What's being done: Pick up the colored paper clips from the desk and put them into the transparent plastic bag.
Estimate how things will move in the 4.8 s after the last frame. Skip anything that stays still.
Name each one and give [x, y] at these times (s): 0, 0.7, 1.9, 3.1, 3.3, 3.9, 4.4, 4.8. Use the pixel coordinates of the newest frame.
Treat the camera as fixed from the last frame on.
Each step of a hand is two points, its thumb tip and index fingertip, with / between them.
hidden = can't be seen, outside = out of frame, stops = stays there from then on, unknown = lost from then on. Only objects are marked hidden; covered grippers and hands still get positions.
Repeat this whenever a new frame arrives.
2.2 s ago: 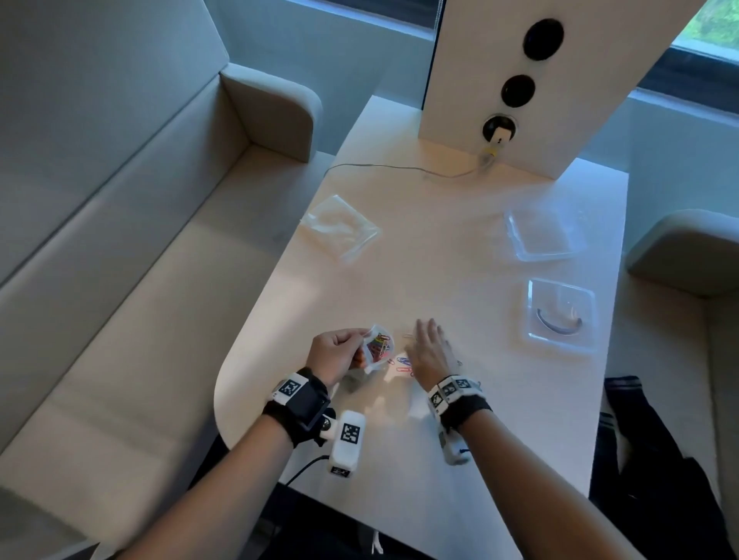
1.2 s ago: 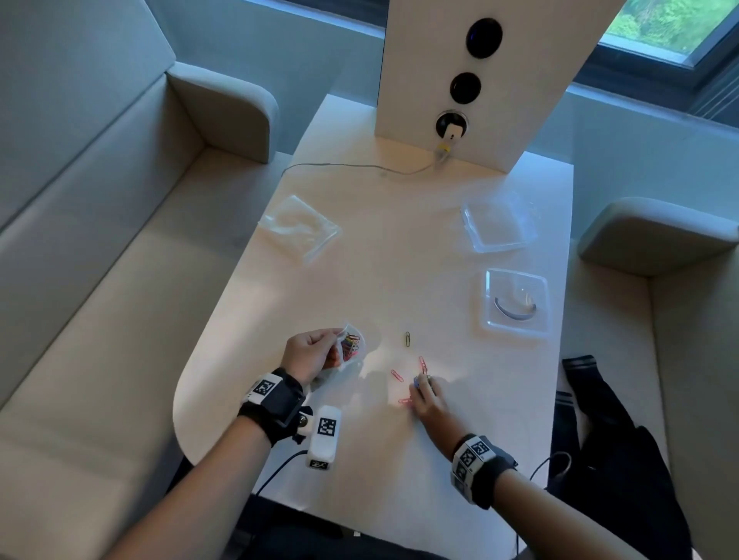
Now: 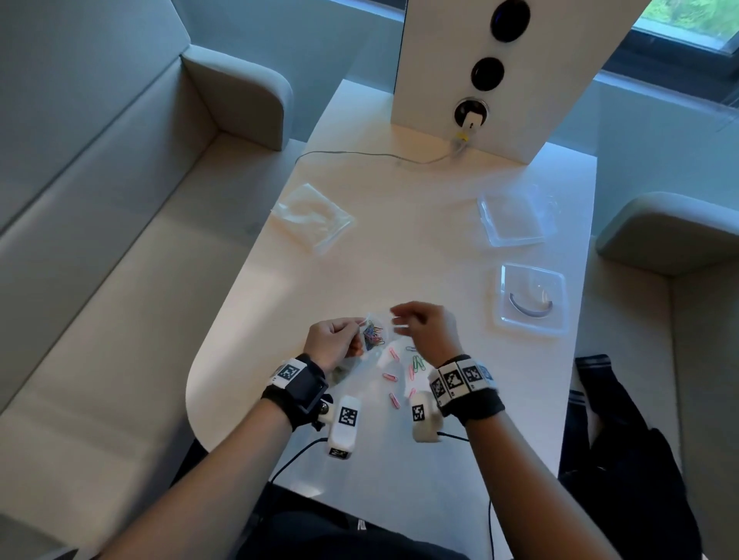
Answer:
plastic bag of colored paper clips: [368, 338] [362, 342] [357, 346] [355, 352] [358, 357] [363, 361] stops
left hand: [354, 330]/[367, 328] [346, 335]/[357, 330] [341, 340]/[353, 336] [341, 344]/[352, 339] [345, 347]/[355, 343] [354, 347]/[366, 344] stops
right hand: [410, 320]/[394, 312] [406, 399]/[397, 395] [403, 349]/[391, 337] [417, 404]/[415, 398] [423, 377]/[416, 376] [369, 351]/[365, 346] [426, 427]/[422, 394] [418, 444]/[404, 424]

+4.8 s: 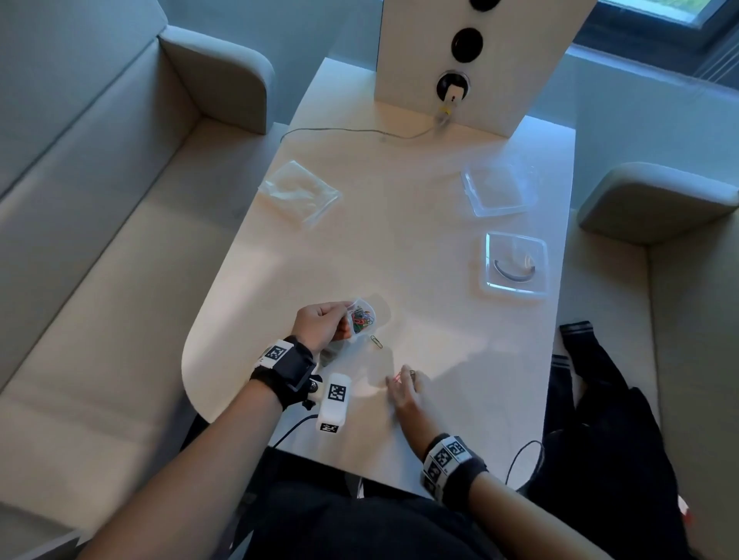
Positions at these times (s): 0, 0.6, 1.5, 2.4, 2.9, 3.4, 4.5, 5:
plastic bag of colored paper clips: [357, 322] [358, 323] [357, 325] [360, 331] [361, 336] [363, 335] [398, 345] [400, 346]
red paper clip: [404, 394] [404, 394] [404, 394] [390, 407] [423, 401] [452, 395] stops
green paper clip: [376, 342] [376, 342] [376, 342] [376, 342] [376, 342] hidden [454, 378] hidden
left hand: [343, 313]/[353, 308] [343, 315]/[353, 310] [341, 317]/[353, 313] [347, 323]/[360, 319] [348, 326]/[361, 322] [349, 325]/[361, 321] [387, 337]/[397, 333] [386, 338]/[398, 334]
right hand: [411, 403]/[397, 387] [413, 359]/[405, 358] [391, 320]/[389, 317] [390, 406]/[392, 402] [406, 391]/[399, 396] [429, 374]/[432, 376] [453, 391]/[451, 376] [482, 361]/[479, 356]

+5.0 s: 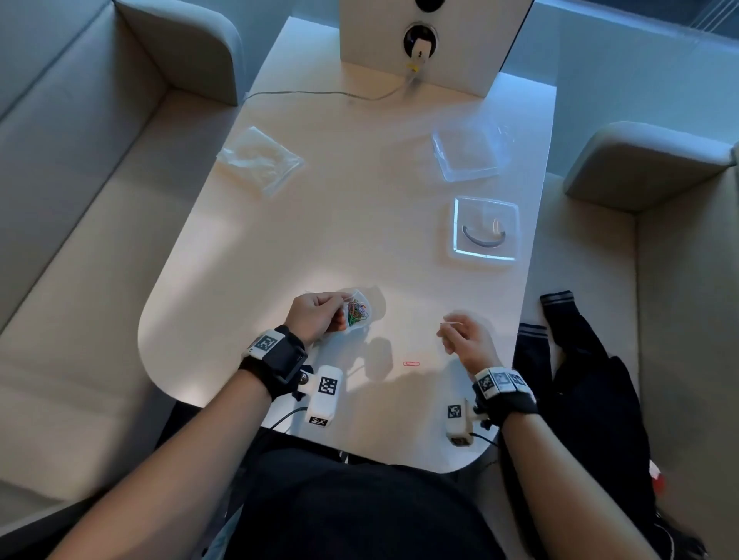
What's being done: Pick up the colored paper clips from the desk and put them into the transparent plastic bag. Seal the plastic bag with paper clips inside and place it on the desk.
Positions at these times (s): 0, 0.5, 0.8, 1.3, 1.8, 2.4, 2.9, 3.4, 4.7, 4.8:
plastic bag of colored paper clips: [353, 312] [362, 312] [367, 314] [369, 316] [359, 310] [335, 297] [313, 258] [311, 253] stops
red paper clip: [411, 364] [411, 364] [411, 364] [405, 358] [368, 309] hidden hidden hidden hidden hidden
left hand: [339, 304]/[351, 300] [350, 303]/[362, 299] [352, 306]/[366, 301] [354, 307]/[367, 302] [345, 302]/[360, 298] [331, 314]/[336, 292] [306, 255]/[306, 256] [313, 238]/[314, 239] [279, 204]/[281, 196] [284, 207]/[287, 197]
right hand: [444, 328]/[441, 323] [437, 327]/[441, 332] [432, 344]/[419, 340] [399, 351]/[406, 358] [381, 306]/[371, 293] [358, 279]/[357, 286] [329, 249]/[326, 238] [322, 234]/[318, 233] [438, 178]/[453, 160] [448, 178]/[470, 155]

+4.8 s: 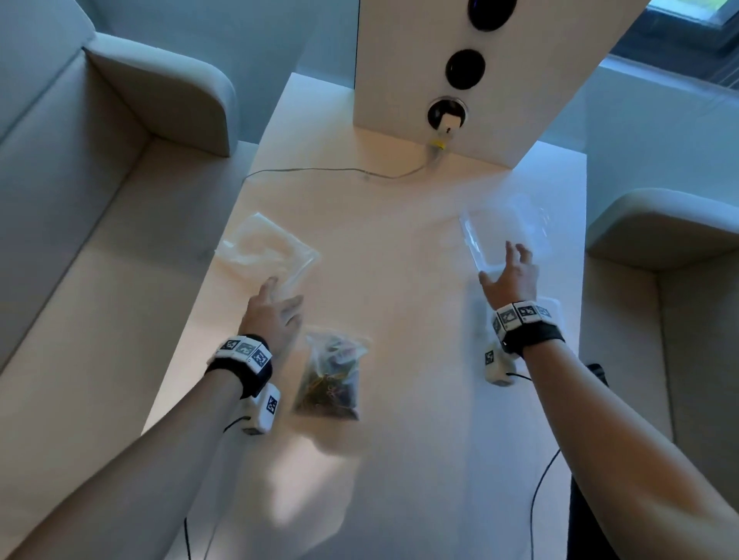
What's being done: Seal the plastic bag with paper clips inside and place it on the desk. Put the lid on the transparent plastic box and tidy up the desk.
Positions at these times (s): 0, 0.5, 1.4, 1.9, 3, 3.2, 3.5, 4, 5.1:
empty clear plastic bags: [268, 253] [304, 259] [466, 414] [454, 441] [443, 444] [442, 434] [448, 436] [443, 453] hidden
clear plastic box base: [505, 237] [445, 252] [457, 467] [457, 467] [451, 437] [449, 433] [455, 446] [448, 465] [465, 462]
clear box lid with gray handle: [543, 323] [543, 323] [543, 323] [543, 323] [529, 332] [514, 331] [515, 373] [548, 394] [464, 439]
left hand: [298, 315]/[300, 299] [289, 299]/[287, 280] [444, 439]/[434, 432] [438, 455]/[439, 447] [416, 447]/[433, 422] [417, 421]/[424, 409] [421, 427]/[420, 410] [420, 451]/[417, 431] [425, 436]/[414, 417]
right hand: [485, 274]/[509, 247] [445, 294]/[444, 297] [475, 476]/[500, 406] [483, 456]/[470, 447] [529, 350]/[570, 331] [533, 343]/[560, 325] [526, 384]/[544, 388] [578, 407]/[587, 390] [515, 447]/[509, 426]

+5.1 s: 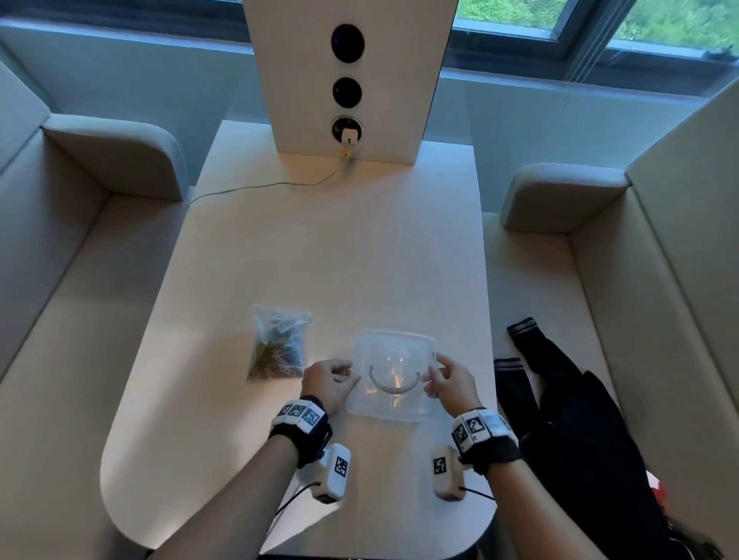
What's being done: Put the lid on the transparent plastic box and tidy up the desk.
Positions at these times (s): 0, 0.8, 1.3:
right hand: [434, 369]/[427, 353] [429, 371]/[433, 350] [423, 370]/[430, 369]

